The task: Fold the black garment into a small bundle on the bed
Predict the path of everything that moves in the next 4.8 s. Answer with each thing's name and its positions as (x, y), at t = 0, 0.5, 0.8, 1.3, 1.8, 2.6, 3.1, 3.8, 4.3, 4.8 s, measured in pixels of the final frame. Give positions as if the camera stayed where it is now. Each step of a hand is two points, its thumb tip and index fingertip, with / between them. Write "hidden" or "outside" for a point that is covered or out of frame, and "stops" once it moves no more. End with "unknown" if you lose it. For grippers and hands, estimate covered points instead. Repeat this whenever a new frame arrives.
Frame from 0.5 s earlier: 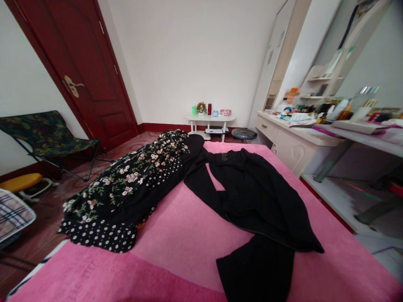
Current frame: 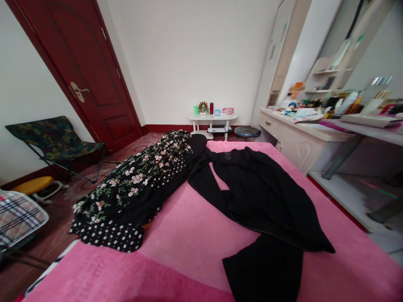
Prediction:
black long-sleeved garment: (261, 197) (261, 197) (259, 193) (255, 185) (243, 229) (235, 231) (237, 223) (244, 216) (254, 217) (247, 216)

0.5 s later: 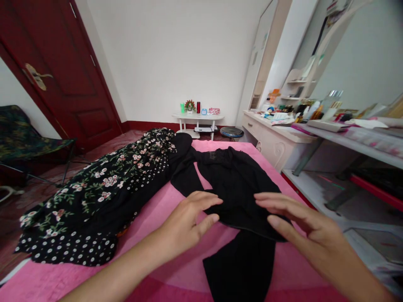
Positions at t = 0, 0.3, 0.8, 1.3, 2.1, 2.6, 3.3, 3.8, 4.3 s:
black long-sleeved garment: (238, 189) (239, 191) (234, 184) (222, 228) (215, 230) (217, 222) (225, 214) (234, 215) (227, 214)
left hand: (218, 217)/(226, 201) (212, 221)/(225, 198) (194, 197)/(202, 195) (182, 272)/(191, 261) (202, 201)/(202, 177) (203, 187)/(207, 191) (204, 199)/(207, 183) (205, 205)/(209, 192) (188, 205)/(192, 196)
right hand: (272, 221)/(262, 206) (265, 232)/(256, 208) (269, 220)/(257, 210) (249, 226)/(243, 224) (274, 248)/(250, 237) (277, 202)/(272, 205) (274, 209)/(272, 204) unknown

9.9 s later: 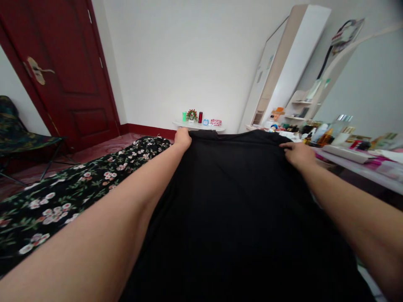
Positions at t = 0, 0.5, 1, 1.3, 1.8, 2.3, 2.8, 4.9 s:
black long-sleeved garment: (236, 214) (227, 219) (236, 226) (235, 227) (227, 214) (221, 212) (219, 214) (242, 289)
left hand: (188, 142)/(190, 135) (197, 195)/(201, 179) (141, 299)/(172, 257) (144, 265)/(169, 248) (160, 251)/(175, 241) (159, 252)/(174, 239) (158, 253)/(174, 240) outside
right hand: (281, 151)/(280, 147) (258, 196)/(258, 189) outside/(309, 280) outside/(320, 264) (305, 227)/(302, 224) (302, 261)/(304, 238) (309, 265)/(282, 246) unknown

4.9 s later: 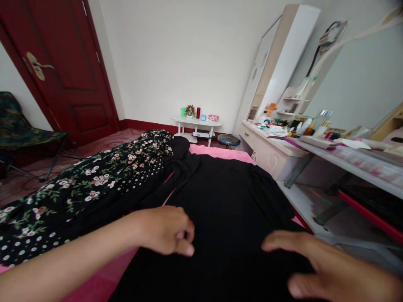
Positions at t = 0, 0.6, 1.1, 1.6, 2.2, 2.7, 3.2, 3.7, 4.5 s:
black long-sleeved garment: (227, 218) (226, 208) (223, 204) (219, 208) (217, 220) (214, 222) (223, 227) (226, 224) (239, 218)
left hand: (191, 249)/(195, 244) (209, 182)/(204, 173) (212, 183)/(205, 174) (206, 181)/(206, 174) (202, 204)/(206, 195) (163, 196)/(167, 187) (214, 143)/(222, 136) (165, 223)/(166, 203) (177, 272)/(178, 263)

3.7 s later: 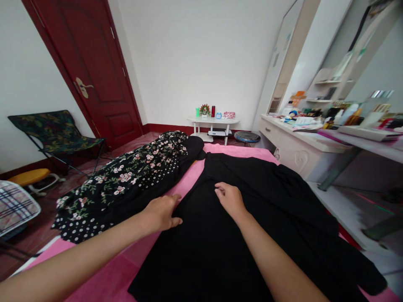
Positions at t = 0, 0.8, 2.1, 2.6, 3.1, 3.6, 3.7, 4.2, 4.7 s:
black long-sleeved garment: (242, 226) (256, 221) (257, 213) (256, 207) (251, 196) (253, 212) (255, 218) (258, 223) (258, 223)
left hand: (180, 219)/(181, 200) (189, 268)/(190, 259) (228, 191)/(225, 179) (231, 191)/(228, 180) (235, 193)/(233, 182) (228, 192)/(232, 181) (224, 190)/(231, 179) (243, 201)/(238, 186) (234, 198)/(241, 193)
right hand: (217, 190)/(214, 187) (229, 176)/(232, 166) (248, 180)/(249, 178) (257, 162)/(257, 160) (227, 156)/(231, 155) (228, 167)/(231, 156) (231, 174)/(231, 164) (253, 256)/(228, 244) (268, 278)/(238, 261)

